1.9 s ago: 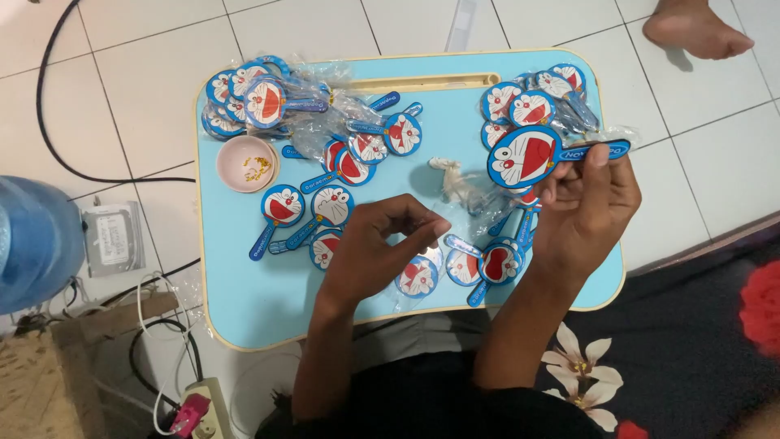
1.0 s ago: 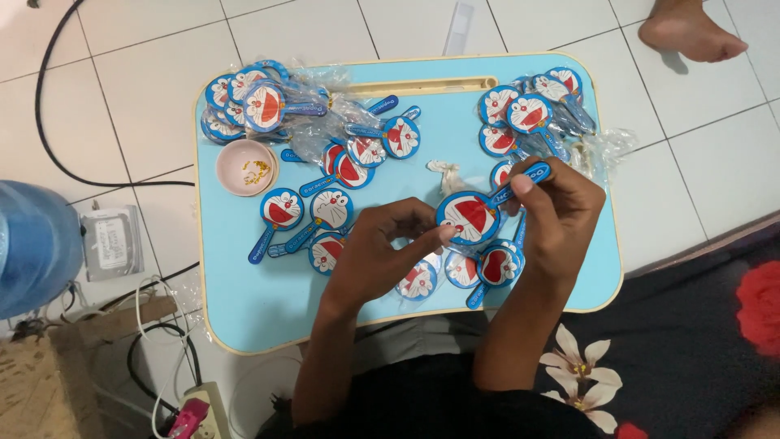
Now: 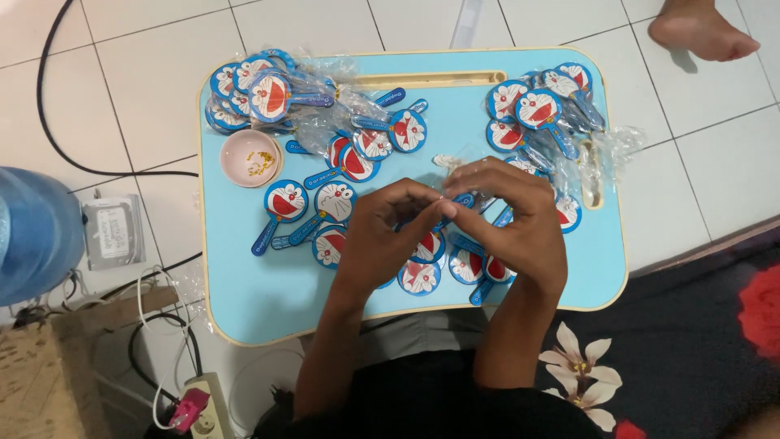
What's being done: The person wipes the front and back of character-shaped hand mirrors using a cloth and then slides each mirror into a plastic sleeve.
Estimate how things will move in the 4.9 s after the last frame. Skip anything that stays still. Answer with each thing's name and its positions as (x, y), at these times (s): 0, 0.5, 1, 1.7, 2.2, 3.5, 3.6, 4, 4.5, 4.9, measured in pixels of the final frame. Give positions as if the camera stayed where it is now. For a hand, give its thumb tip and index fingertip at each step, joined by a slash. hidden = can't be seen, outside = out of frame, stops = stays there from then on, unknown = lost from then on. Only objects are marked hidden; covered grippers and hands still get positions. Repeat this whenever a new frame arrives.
blue Doraemon hand mirror: (433, 238) (475, 189) (461, 186) (466, 189) (466, 180) (441, 167) (443, 169) (459, 175) (469, 221) (448, 225)
clear plastic sleeve: (461, 202) (522, 180) (518, 176) (536, 163) (507, 124) (454, 100) (456, 101) (473, 109) (468, 192) (454, 198)
left hand: (444, 209)/(447, 202) (439, 204)/(428, 178) (440, 197)/(442, 184) (429, 183)/(456, 185) (445, 197)/(447, 187) (402, 180)/(416, 179) (407, 181)/(420, 179) (426, 187)/(435, 183) (451, 198)/(458, 185) (444, 194)/(448, 187)
right hand: (444, 205)/(444, 193) (539, 170)/(568, 154) (532, 178)/(556, 166) (544, 152)/(626, 106) (475, 185)/(481, 172) (465, 207)/(462, 227) (466, 210)/(464, 229) (479, 189)/(474, 176) (481, 186)/(478, 187) (467, 182)/(467, 178)

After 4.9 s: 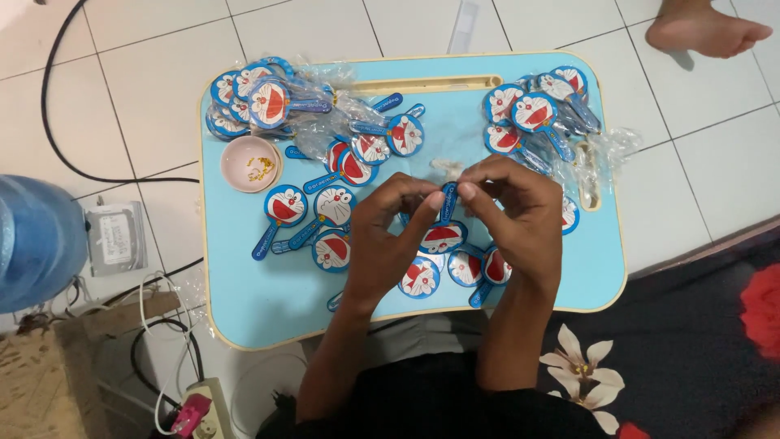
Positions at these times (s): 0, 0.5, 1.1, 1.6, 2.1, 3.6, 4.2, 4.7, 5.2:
blue Doraemon hand mirror: (442, 228) (446, 229) (440, 238) (417, 244) (407, 248) (401, 253) hidden hidden hidden
clear plastic sleeve: (448, 201) (451, 201) (448, 189) (434, 229) (431, 229) (450, 231) (439, 225) (436, 246) (433, 265)
left hand: (438, 197)/(442, 190) (439, 203)/(445, 191) (439, 202)/(447, 196) (451, 235)/(457, 236) (437, 236)/(441, 233) (431, 232)/(439, 224) (431, 234)/(429, 226) (393, 274)/(409, 262) (404, 283)/(420, 264)
right hand: (461, 185)/(461, 181) (465, 194)/(463, 198) (453, 203)/(452, 209) (453, 223)/(439, 198) (454, 217)/(438, 217) (454, 237)/(443, 227) (443, 221)/(429, 223) (426, 258)/(420, 258) (434, 273)/(422, 271)

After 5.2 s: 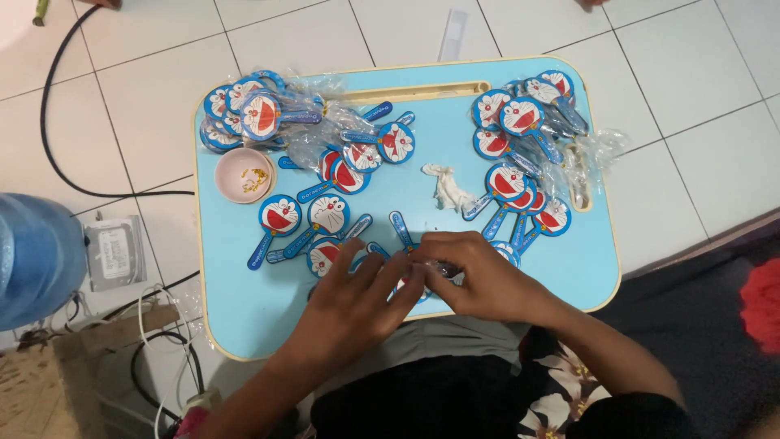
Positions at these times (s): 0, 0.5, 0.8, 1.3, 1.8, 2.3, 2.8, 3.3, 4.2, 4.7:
blue Doraemon hand mirror: hidden hidden (353, 299) (338, 297) (300, 306) (231, 309) (234, 309) (247, 296) (379, 228) (398, 222)
clear plastic sleeve: (427, 266) (401, 277) (384, 295) (374, 291) (351, 290) (242, 279) (224, 279) (229, 269) (405, 187) (436, 174)
left hand: (398, 284)/(413, 265) (387, 293)/(395, 281) (383, 306)/(386, 299) (375, 294)/(380, 284) (346, 293)/(351, 285) (252, 285)/(258, 287) (239, 289)/(231, 285) (245, 283)/(235, 277) (418, 189)/(420, 188) (440, 185)/(449, 183)
right hand: (427, 274)/(415, 272) (424, 296)/(410, 281) (418, 307)/(404, 292) (405, 296)/(384, 280) (356, 299)/(328, 265) (261, 174)/(257, 171) (242, 176)/(253, 182) (240, 187)/(238, 179) (477, 196)/(472, 194) (454, 196)/(452, 192)

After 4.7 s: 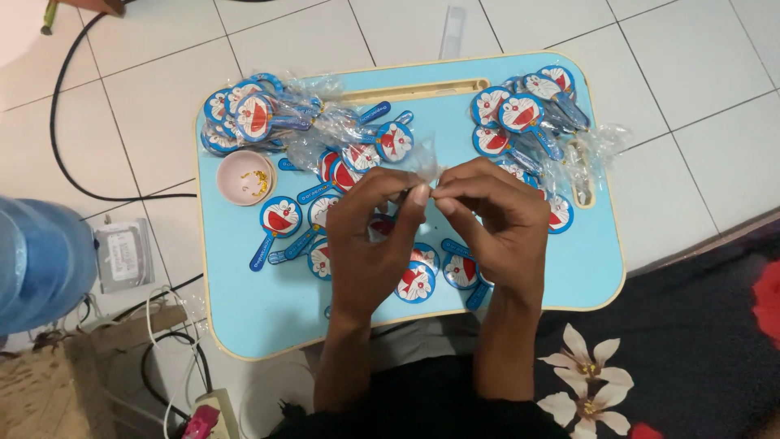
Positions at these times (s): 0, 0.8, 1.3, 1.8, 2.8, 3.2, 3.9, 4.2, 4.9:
blue Doraemon hand mirror: (380, 226) (399, 228) hidden hidden (379, 194) (362, 192) (419, 196) (445, 199) (438, 201)
clear plastic sleeve: (417, 177) (454, 181) (484, 187) (491, 186) (491, 194) (481, 193) (490, 201) stops
gold twist tie: (431, 194) (448, 193) (448, 178) (454, 184) (454, 182) (450, 180) (463, 187) (463, 193) (461, 198)
left hand: (419, 188)/(429, 186) (440, 200)/(453, 186) (451, 195)/(459, 181) (456, 192)/(457, 182) (454, 187)/(453, 182) (450, 183)/(448, 183) (460, 196)/(461, 185) (462, 202)/(457, 178) (460, 209)/(456, 191)
right hand: (438, 199)/(436, 195) (454, 200)/(468, 192) (459, 185)/(454, 183) (469, 180)/(457, 195) (464, 183)/(474, 183) (465, 179)/(465, 179) (473, 186)/(460, 187) (473, 189)/(459, 192) (473, 193)/(460, 197)

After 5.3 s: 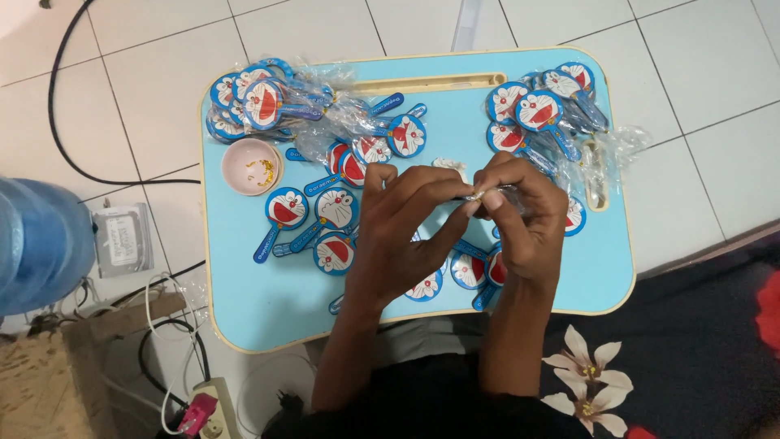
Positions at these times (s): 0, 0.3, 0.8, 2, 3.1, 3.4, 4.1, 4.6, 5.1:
blue Doraemon hand mirror: (453, 199) hidden hidden hidden (416, 207) (428, 202) hidden hidden hidden
clear plastic sleeve: (496, 194) (497, 193) (495, 195) (490, 209) (465, 196) (475, 195) (507, 208) (506, 215) (487, 225)
gold twist tie: (477, 195) (476, 195) (475, 195) (467, 191) (455, 188) (459, 190) (475, 191) hidden hidden
left hand: (474, 203)/(479, 190) (472, 200)/(479, 190) (473, 201)/(477, 191) (464, 199)/(465, 191) (448, 200)/(452, 178) (458, 200)/(465, 182) (468, 207)/(481, 197) (454, 224)/(474, 219) (442, 235)/(456, 228)
right hand: (489, 190)/(476, 192) (490, 189)/(479, 191) (488, 192)/(477, 191) (478, 198)/(467, 192) (465, 190)/(455, 189) (470, 190)/(464, 187) (483, 199)/(477, 195) (479, 206)/(468, 216) (462, 227)/(458, 224)

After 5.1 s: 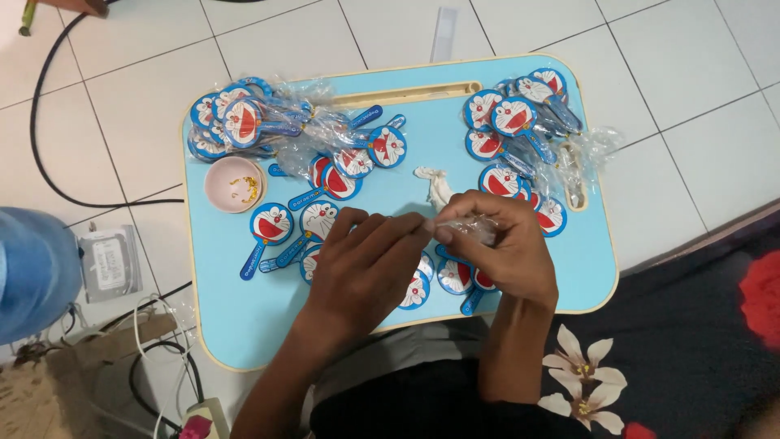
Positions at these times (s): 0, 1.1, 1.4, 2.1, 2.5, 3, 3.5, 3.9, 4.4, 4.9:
blue Doraemon hand mirror: hidden (368, 258) (371, 251) (371, 247) (371, 245) (376, 245) (379, 245) (380, 244) (373, 243) (371, 249)
clear plastic sleeve: (464, 228) (440, 234) (441, 230) (438, 235) (436, 234) (437, 233) (440, 232) (440, 225) (434, 225) (431, 234)
left hand: (422, 239)/(434, 232) (421, 250)/(417, 232) (418, 244)/(414, 231) (414, 249)/(417, 238) (413, 249)/(414, 239) (416, 244)/(418, 233) (416, 237)/(421, 232) (416, 232)/(421, 227) (411, 228)/(417, 231) (402, 241)/(403, 241)
right hand: (441, 230)/(437, 228) (430, 245)/(430, 236) (434, 236)/(430, 231) (436, 242)/(434, 235) (434, 243)/(432, 234) (435, 239)/(432, 228) (435, 227)/(431, 231) (439, 218)/(432, 220) (433, 217)/(425, 216) (425, 228)/(419, 228)

